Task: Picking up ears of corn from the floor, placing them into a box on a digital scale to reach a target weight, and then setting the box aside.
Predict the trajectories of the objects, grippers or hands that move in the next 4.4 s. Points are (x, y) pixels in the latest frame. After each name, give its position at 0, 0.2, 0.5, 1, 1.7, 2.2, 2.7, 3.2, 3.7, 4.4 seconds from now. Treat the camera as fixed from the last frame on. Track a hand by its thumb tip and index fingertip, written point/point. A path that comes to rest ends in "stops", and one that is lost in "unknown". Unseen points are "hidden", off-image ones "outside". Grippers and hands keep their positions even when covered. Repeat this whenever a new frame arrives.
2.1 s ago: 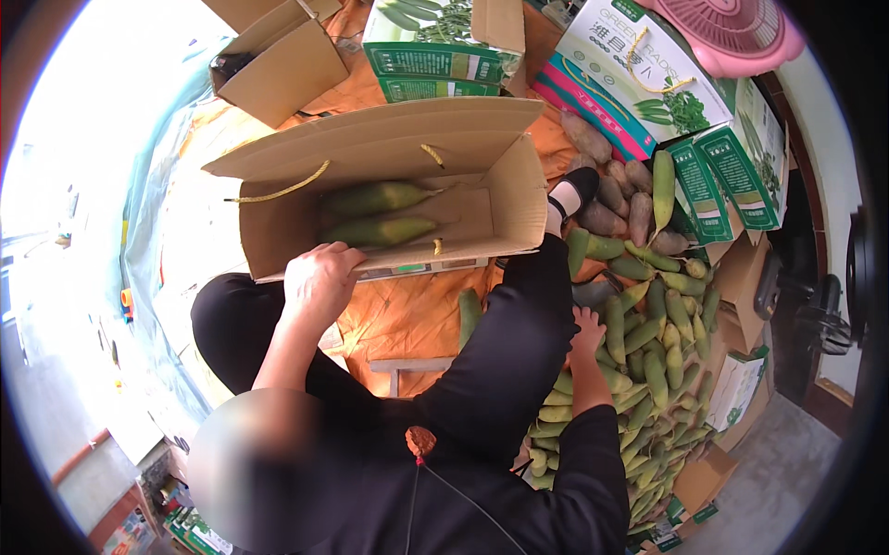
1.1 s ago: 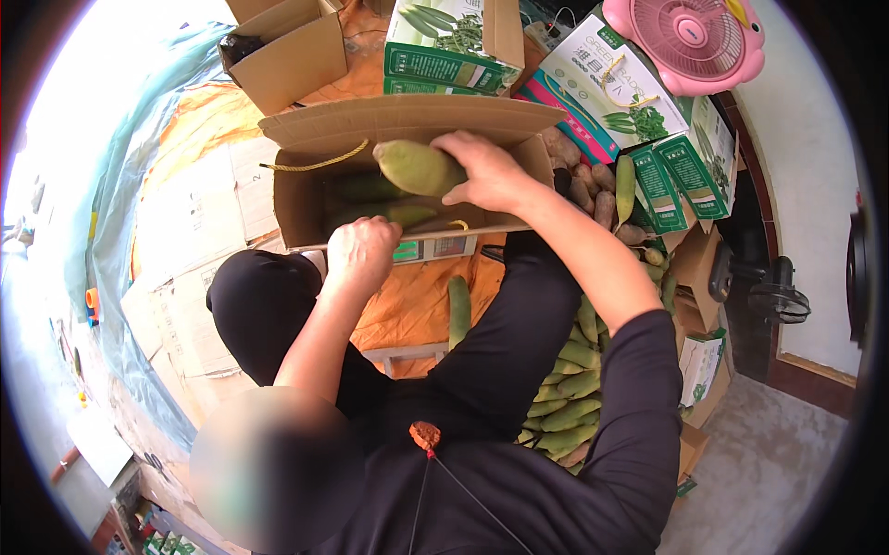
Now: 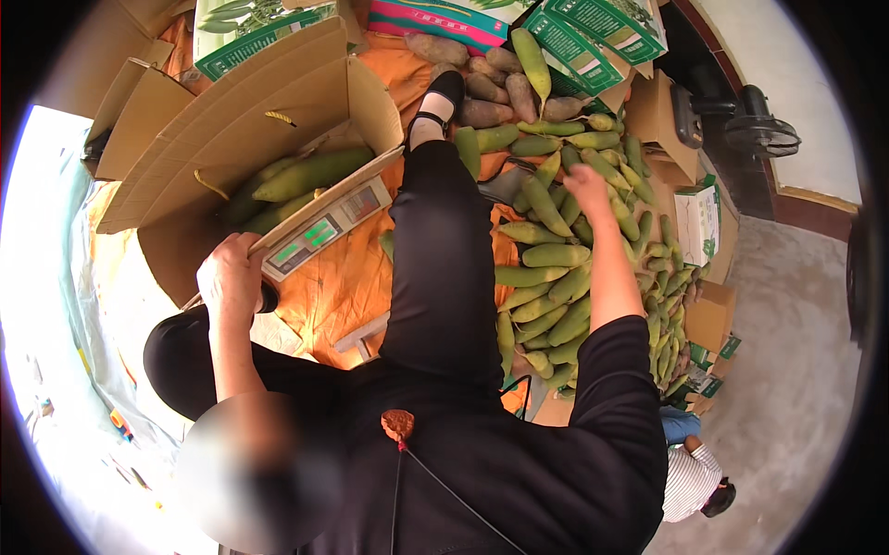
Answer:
green ear of corn: (546, 208) (546, 208) (546, 208) hidden hidden (583, 174) (333, 117) (303, 148) stops
right hand: (564, 178)/(569, 168) (553, 206)/(560, 195) (530, 188)/(538, 173) (514, 192)/(520, 193) (524, 217)/(519, 207) (615, 190)/(626, 171) (415, 109)/(420, 63) (364, 102)/(370, 92) (529, 223)/(535, 229) (504, 280)/(499, 265)

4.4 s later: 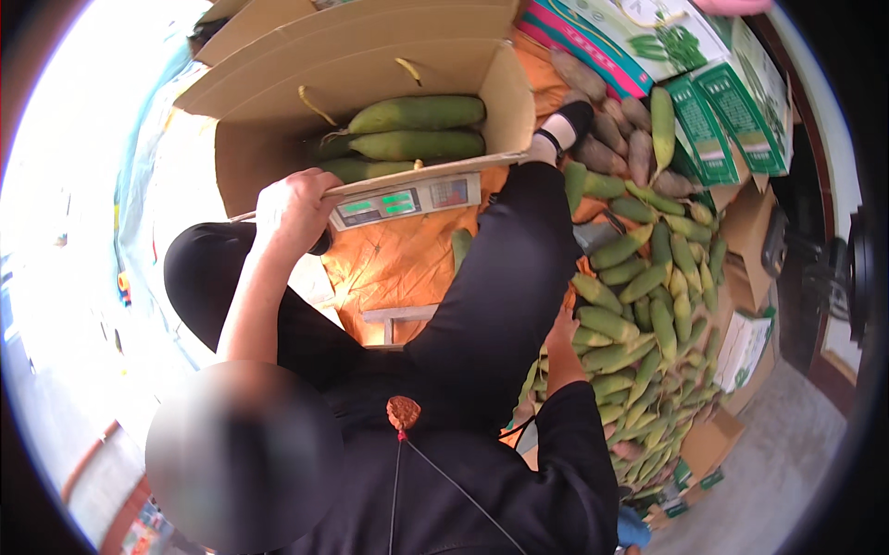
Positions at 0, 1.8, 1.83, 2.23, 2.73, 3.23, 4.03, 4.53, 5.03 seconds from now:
open cardboard box with yellow rope handles: (364, 111) (365, 104) (366, 106) (360, 110) (358, 117) (364, 103) (367, 122) (365, 120) (351, 124)
green ear of corn: hidden (337, 153) (332, 160) (322, 172) hidden hidden hidden hidden hidden
green ear of corn: (461, 248) (461, 248) (461, 248) (461, 248) (461, 248) (461, 248) (464, 264) (473, 260) (499, 279)
left hand: (337, 195)/(336, 190) (349, 195)/(350, 197) (350, 195)/(352, 196) (339, 193)/(346, 190) (336, 191)/(333, 180) (331, 189)/(327, 176) (339, 193)/(337, 186) (340, 194)/(341, 179) (299, 200)/(293, 164)
right hand: (551, 324)/(552, 307) (304, 150)/(309, 109) (299, 148)/(308, 108) (629, 148)/(625, 146) (541, 326)/(547, 335) (508, 319)/(517, 310) (475, 296)/(482, 289) (501, 299)/(508, 295) (538, 333)/(549, 325)

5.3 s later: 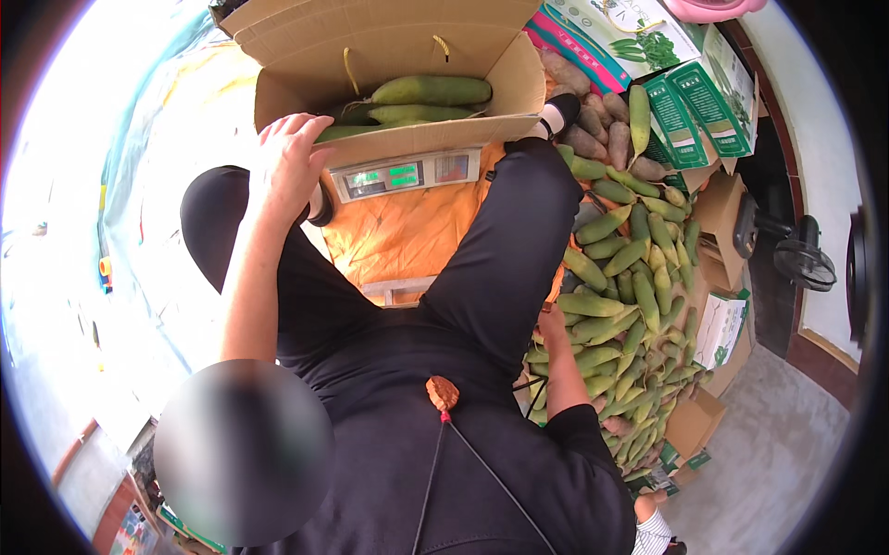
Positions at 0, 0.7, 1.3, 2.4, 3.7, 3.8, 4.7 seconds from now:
open cardboard box with yellow rope handles: (394, 83) (396, 75) (406, 60) (403, 67) (412, 71) (400, 70) (385, 67)
green ear of corn: (510, 261) (547, 285) (558, 281) (648, 170) (388, 111) stops
left hand: (325, 148)/(326, 119) (306, 147)/(315, 123) (306, 142)/(317, 123) (322, 142)/(327, 135) (319, 134)/(324, 123) (313, 128)/(317, 118) (298, 111)/(303, 103)
right hand: (527, 311)/(538, 305) (535, 304)/(550, 295) (546, 297)/(565, 289) (631, 212)/(664, 193) (584, 238)/(591, 233) (553, 282)/(559, 276) (507, 351)/(511, 351)

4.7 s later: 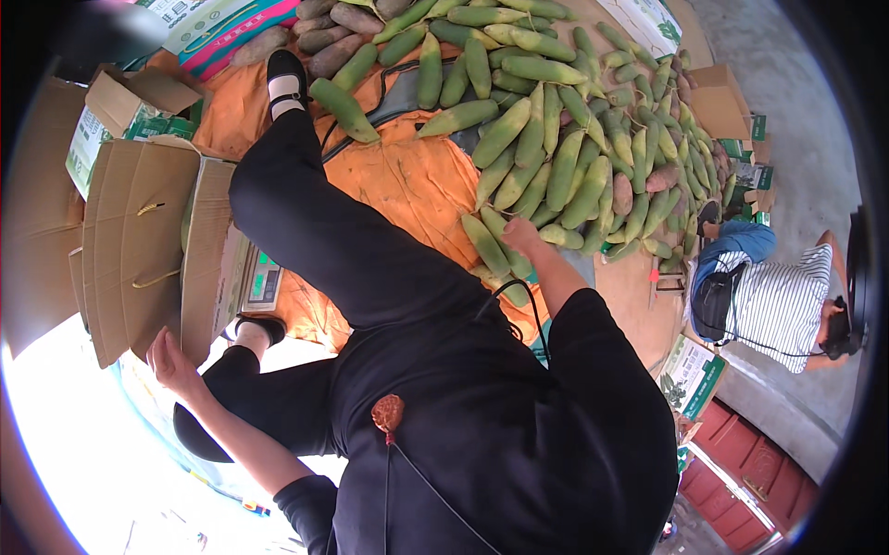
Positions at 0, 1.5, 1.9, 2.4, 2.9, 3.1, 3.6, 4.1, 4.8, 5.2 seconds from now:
open cardboard box with yellow rope handles: (160, 253) (164, 251) (161, 254) (157, 255) (157, 270) (158, 264) (156, 263) (152, 263) (157, 267) (157, 270)
green ear of corn: (506, 240) hidden hidden hidden hidden hidden (356, 83) (144, 180) (191, 222) (191, 222)
right hand: (501, 239)/(505, 234) (451, 237)/(451, 224) (466, 220)/(463, 213) (472, 217)/(479, 217) (480, 208)/(479, 218) (499, 194)/(496, 205) (408, 31)/(395, 56) (95, 180)/(108, 180) (428, 144)/(427, 150) (450, 194)/(452, 200)

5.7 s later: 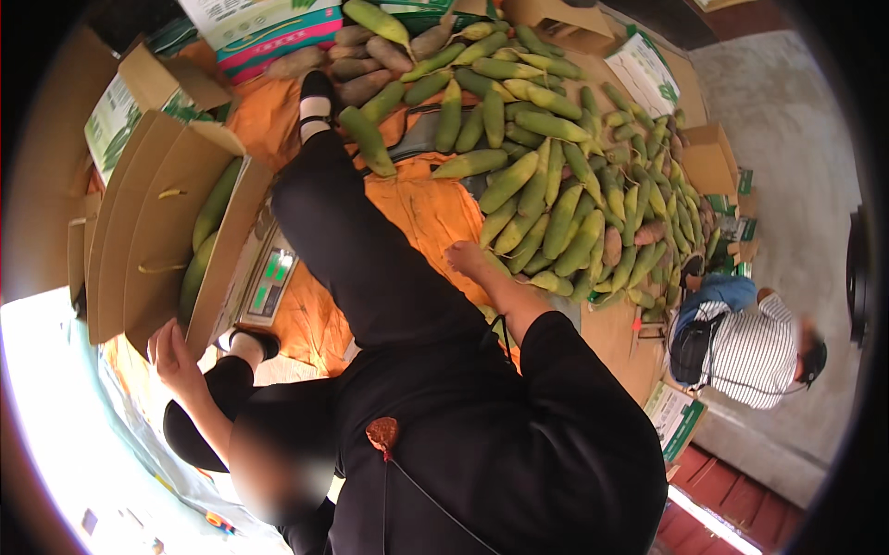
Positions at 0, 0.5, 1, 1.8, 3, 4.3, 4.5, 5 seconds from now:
open cardboard box with yellow rope handles: (178, 233) (188, 218) (168, 240) (167, 236) (168, 237) (185, 217) (169, 245) (173, 241)
left hand: (172, 330)/(171, 322) (183, 306)/(182, 299) (171, 328)/(169, 320) (171, 328)/(169, 320) (170, 328)/(169, 321) (179, 316)/(176, 306) (172, 340)/(169, 332) (171, 329)/(168, 321)
right hand: (445, 255)/(447, 260) (467, 268)/(468, 264) (443, 266)/(448, 269) (440, 269)/(446, 269) (438, 269)/(443, 270) (451, 274)/(455, 269) (439, 270)/(446, 279) (452, 265)/(448, 269)

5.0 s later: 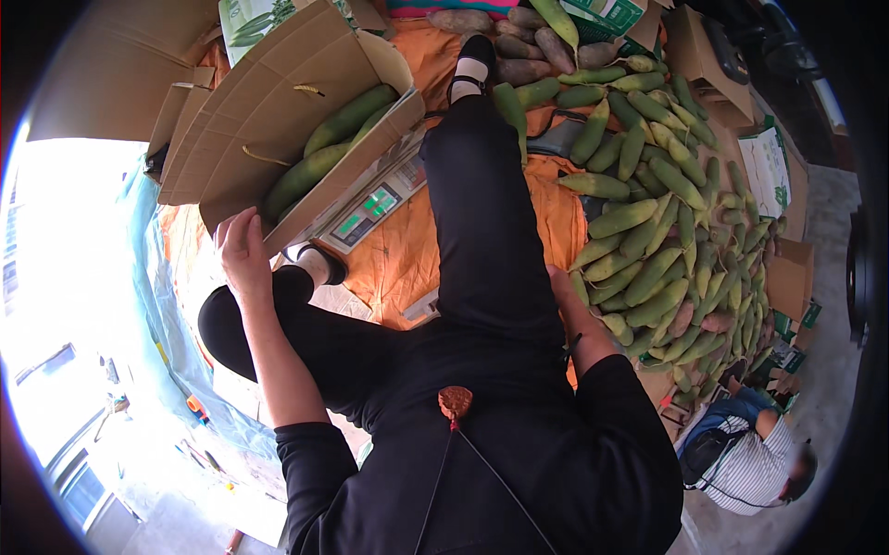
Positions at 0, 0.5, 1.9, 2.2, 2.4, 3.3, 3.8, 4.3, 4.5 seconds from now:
open cardboard box with yellow rope handles: (292, 136) (296, 128) (296, 139) (291, 137) (289, 139) (238, 155) (211, 343) (354, 455) (355, 431)
left hand: (254, 220)/(253, 211) (254, 216)/(251, 204) (208, 223)/(196, 226) (226, 228)/(216, 241) (232, 234)/(227, 248) (202, 242)/(207, 248) (229, 428)/(227, 421) (345, 482)/(345, 486) (348, 489)/(347, 495)
right hand: (538, 269)/(532, 271) (552, 272)/(548, 272) (504, 79)/(501, 73) (402, 62)/(430, 58) (377, 72)/(409, 63) (336, 38)/(346, 35) (219, 278)/(224, 266) (327, 393)/(327, 385) (275, 384)/(277, 378)

